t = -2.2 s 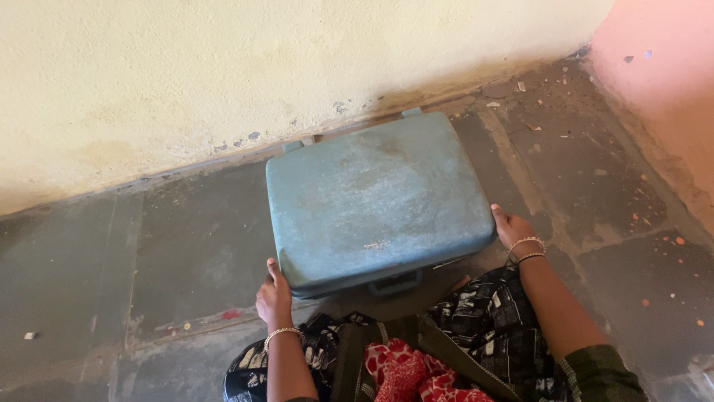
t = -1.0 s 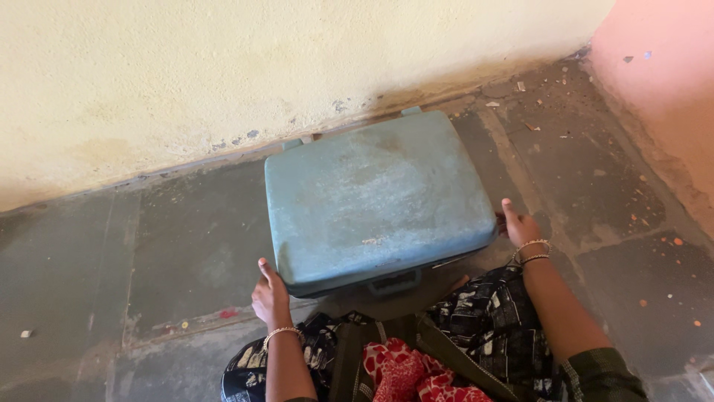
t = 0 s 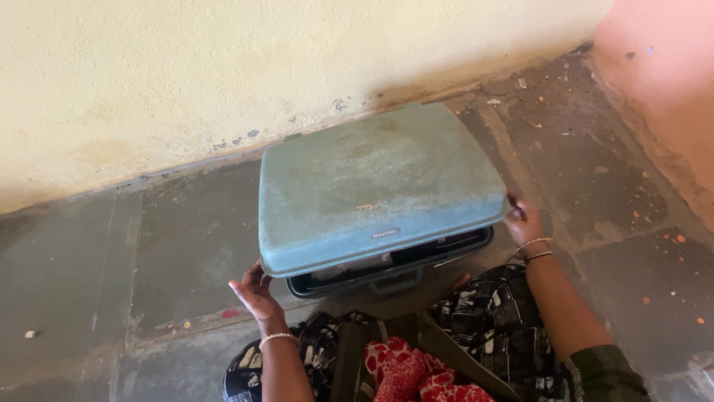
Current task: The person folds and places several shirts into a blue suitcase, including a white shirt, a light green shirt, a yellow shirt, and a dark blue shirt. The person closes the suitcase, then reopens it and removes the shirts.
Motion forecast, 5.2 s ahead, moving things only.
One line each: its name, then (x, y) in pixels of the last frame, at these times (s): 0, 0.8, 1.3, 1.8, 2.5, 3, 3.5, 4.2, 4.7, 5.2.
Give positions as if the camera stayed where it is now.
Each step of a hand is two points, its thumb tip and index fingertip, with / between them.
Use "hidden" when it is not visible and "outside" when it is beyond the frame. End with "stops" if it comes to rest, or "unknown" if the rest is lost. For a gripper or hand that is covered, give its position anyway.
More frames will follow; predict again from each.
blue suitcase lid: (382, 188) (382, 180) (381, 175) (365, 144) (340, 27) (323, 11) (323, 16) (320, 41) stops
left hand: (230, 285)/(260, 262) (234, 280)/(260, 256) (244, 274)/(260, 249) (267, 262)/(257, 252) (294, 268)/(283, 246) (293, 274)/(281, 249) (293, 275)/(281, 250) (297, 272)/(280, 251) (304, 268)/(278, 249) (314, 260)/(307, 246)
right hand: (497, 210)/(502, 190) (510, 195)/(510, 178) (508, 176)/(513, 161) (504, 136)/(511, 115) (480, 9)/(489, 7) outside (444, 43)/(451, 16) (424, 184)/(421, 162) (390, 268)/(388, 255) (379, 251)/(381, 239)

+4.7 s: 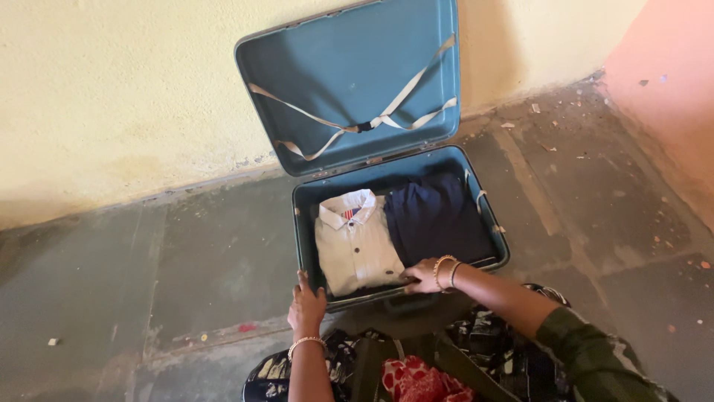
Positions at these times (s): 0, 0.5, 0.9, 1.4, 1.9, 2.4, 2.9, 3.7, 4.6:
white buttoned shirt: (356, 243) (356, 243) (355, 244) (355, 242) (358, 251) (363, 252) (368, 283) (286, 178) (215, 276)
left hand: (322, 289)/(297, 270) (332, 282)/(325, 268) (336, 288)/(323, 272) (327, 276)/(320, 265) (330, 273)/(326, 264) (324, 264)/(323, 262) (325, 278)/(337, 268) (118, 226)/(133, 225) (221, 243)/(111, 205)
right hand: (407, 291)/(404, 277) (395, 273)/(397, 261) (396, 269)/(400, 253) (399, 262)/(392, 258) (393, 261)/(391, 265) (399, 244)/(392, 242) (396, 274)/(382, 264) (411, 113)/(404, 101) (186, 261)/(150, 221)

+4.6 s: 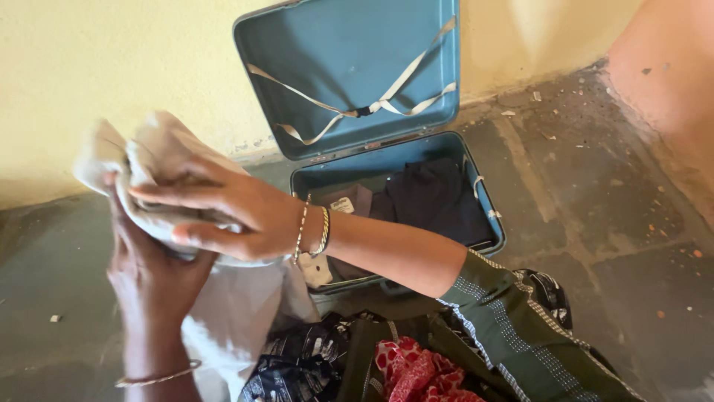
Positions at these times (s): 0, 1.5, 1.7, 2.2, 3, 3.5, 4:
white buttoned shirt: (212, 251) (272, 276) stops
purple-brown polo shirt: (348, 205) (348, 205) (348, 205) (370, 218) (367, 213) (369, 214) (378, 224)
left hand: (219, 220)/(108, 177) (272, 273)/(256, 261) (260, 242)/(250, 234) (328, 224)/(317, 209) (339, 222)/(312, 203) (334, 218)/(320, 205) (362, 221)/(348, 220)
right hand: (183, 235)/(147, 195) (484, 203)/(490, 196) (482, 204)/(488, 197) (479, 201)/(488, 190) stops

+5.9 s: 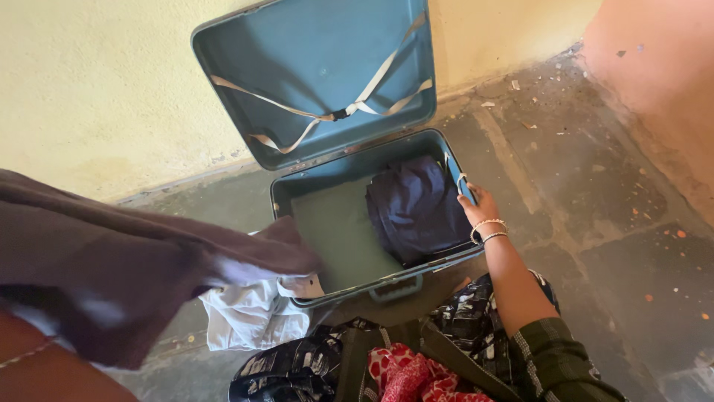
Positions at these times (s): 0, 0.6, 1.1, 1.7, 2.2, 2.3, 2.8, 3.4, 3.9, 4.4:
purple-brown polo shirt: (134, 262) (251, 279) (248, 285) (230, 298) stops
dark blue shirt: (416, 209) (416, 209) (416, 209) (416, 209) (416, 209) (414, 210) (414, 207) (406, 200) (409, 177) (353, 249)
left hand: (44, 185)/outside (258, 273)/(232, 275) (288, 280)/(284, 266) (275, 307)/(278, 288) (255, 282)/(249, 271) (250, 277)/(242, 267) (256, 273)/(255, 262) (337, 256)/(332, 240) (339, 228)/(338, 232) (360, 261)/(344, 223)
right hand: (458, 197)/(465, 186) (455, 197)/(464, 184) (457, 196)/(466, 184) (455, 198)/(462, 188) (424, 234)/(433, 216) (413, 238)/(425, 216) (407, 245)/(399, 221) (445, 161)/(423, 160) (489, 124)/(461, 103) (349, 229)/(342, 219)

